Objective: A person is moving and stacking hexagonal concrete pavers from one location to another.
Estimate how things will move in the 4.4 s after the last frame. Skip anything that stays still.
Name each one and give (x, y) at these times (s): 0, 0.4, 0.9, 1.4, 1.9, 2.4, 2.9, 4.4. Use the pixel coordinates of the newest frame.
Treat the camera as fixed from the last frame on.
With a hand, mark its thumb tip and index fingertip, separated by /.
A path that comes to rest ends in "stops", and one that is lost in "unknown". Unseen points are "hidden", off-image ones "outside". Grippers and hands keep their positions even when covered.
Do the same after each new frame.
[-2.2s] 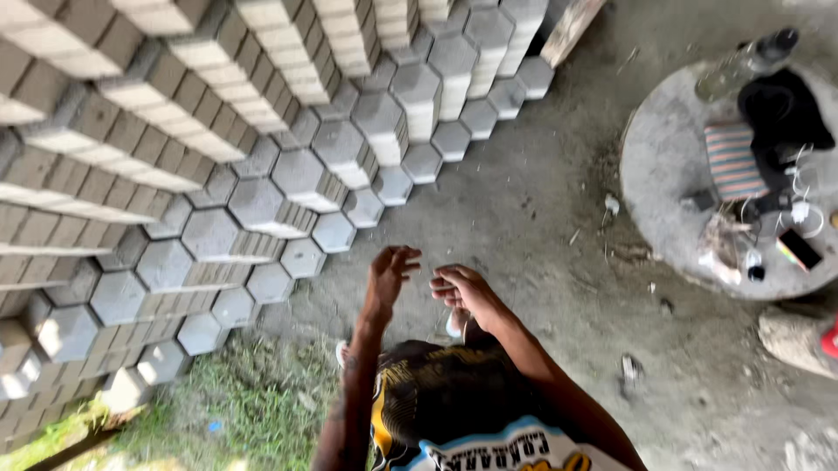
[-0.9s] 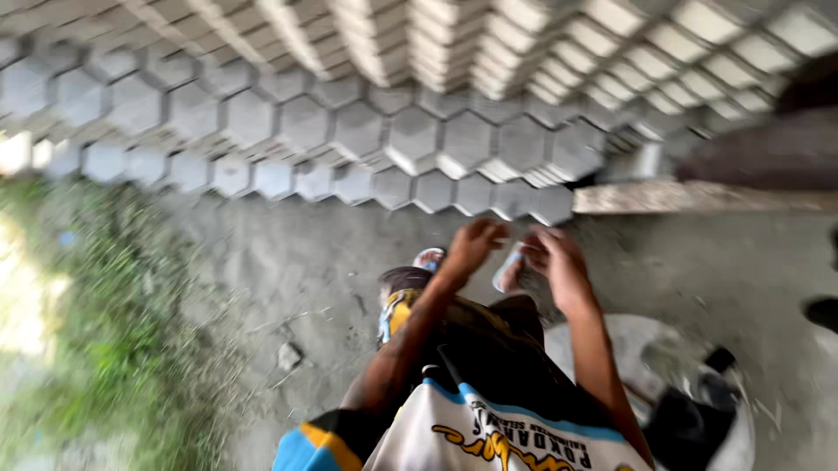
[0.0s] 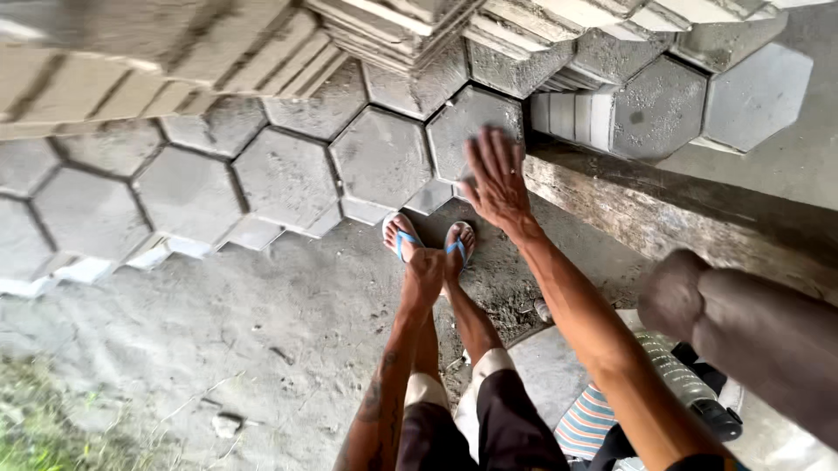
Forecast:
grey hexagonal concrete paver: (474, 133) (478, 136) (485, 160) (487, 238) outside outside outside outside
left hand: (448, 254)/(442, 262) (455, 164)/(449, 183) (451, 165)/(436, 177) (454, 217)/(445, 229) outside/(388, 458) outside outside outside
right hand: (461, 178)/(470, 139) (516, 135)/(522, 134) (552, 123)/(542, 147) (526, 217)/(519, 227) outside/(547, 444) outside outside outside

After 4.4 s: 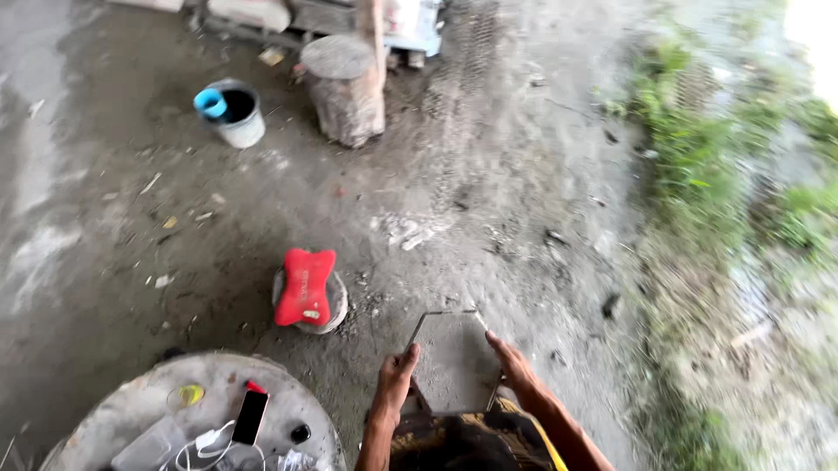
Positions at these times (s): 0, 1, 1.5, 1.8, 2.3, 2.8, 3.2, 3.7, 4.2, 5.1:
grey hexagonal concrete paver: (453, 360) (190, 87) (50, 9) outside outside outside outside outside outside outside
left hand: (418, 345)/(399, 375) (163, 105)/(176, 118) (6, 13)/(30, 39) outside outside outside outside outside outside outside
right hand: (492, 335)/(483, 337) (190, 39)/(202, 66) outside/(81, 2) outside outside outside outside outside outside outside

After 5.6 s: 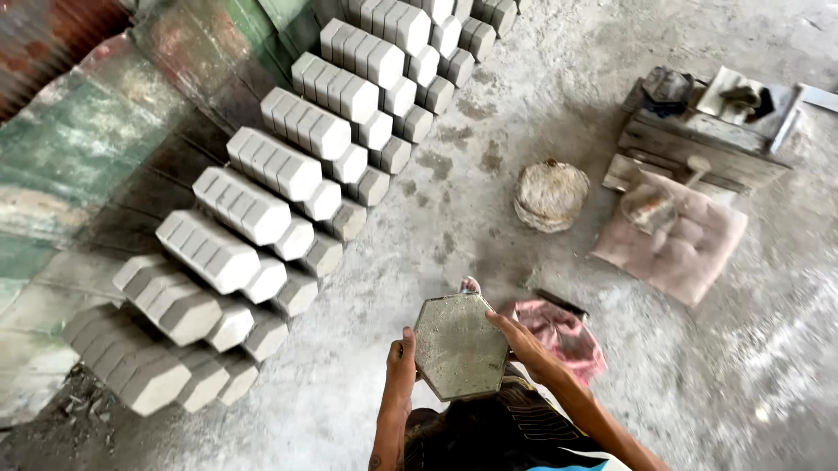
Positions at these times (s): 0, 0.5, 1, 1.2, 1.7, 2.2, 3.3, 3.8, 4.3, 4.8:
grey hexagonal concrete paver: (460, 345) (459, 108) outside outside outside outside outside outside outside outside
left hand: (407, 330)/(412, 354) (421, 125)/(420, 151) outside/(468, 21) outside outside outside outside outside outside outside
right hand: (493, 315)/(486, 313) (483, 89)/(488, 118) outside outside outside outside outside outside outside outside

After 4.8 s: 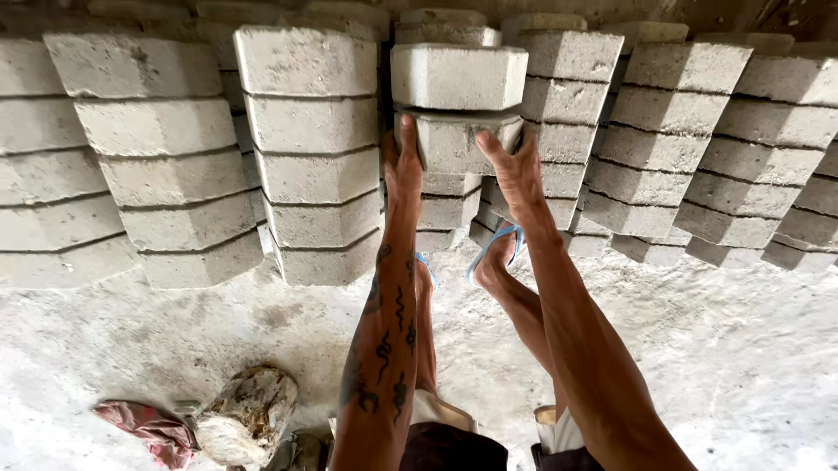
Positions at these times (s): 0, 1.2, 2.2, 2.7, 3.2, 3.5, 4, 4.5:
grey hexagonal concrete paver: (458, 141) (457, 136) (457, 135) (455, 138) (458, 134) (458, 121) stops
left hand: (409, 111)/(404, 124) (445, 82)/(384, 81) (451, 122)/(401, 122) (445, 142)/(387, 135) (443, 146)/(386, 147) (448, 275)/(436, 271) outside outside
right hand: (479, 132)/(511, 125) (485, 93)/(525, 94) (479, 140)/(531, 134) (482, 137)/(504, 144) (493, 143)/(507, 145) (500, 278)/(526, 270) outside outside

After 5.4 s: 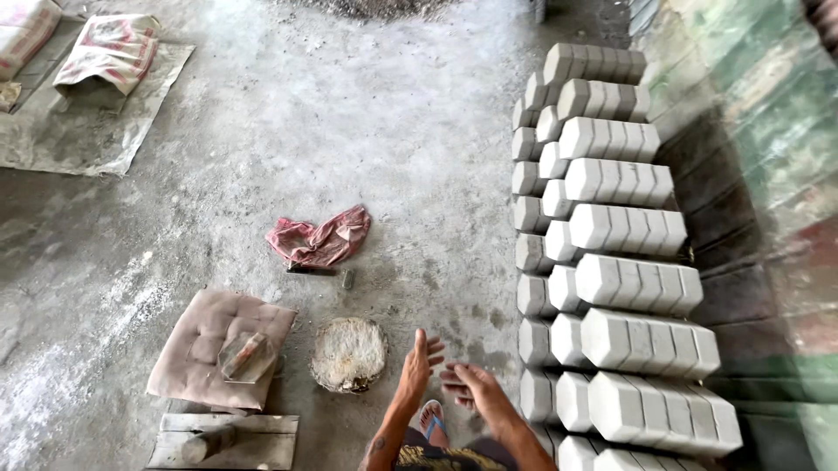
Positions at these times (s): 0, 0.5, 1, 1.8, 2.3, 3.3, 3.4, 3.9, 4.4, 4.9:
left hand: (418, 335)/(443, 338) (402, 188)/(420, 199) (325, 102)/(333, 109) outside outside outside outside outside outside outside
right hand: (458, 366)/(443, 368) (424, 188)/(413, 201) (347, 57)/(343, 73) outside outside outside outside outside outside outside

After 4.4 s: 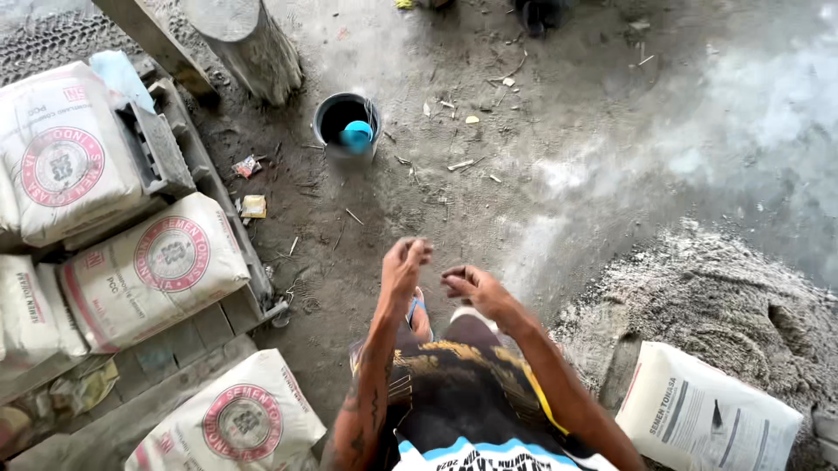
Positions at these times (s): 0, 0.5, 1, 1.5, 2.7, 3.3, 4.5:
left hand: (420, 242)/(426, 240) (424, 89)/(428, 92) outside outside outside outside outside
right hand: (446, 279)/(443, 273) (447, 73)/(437, 88) outside outside outside outside outside

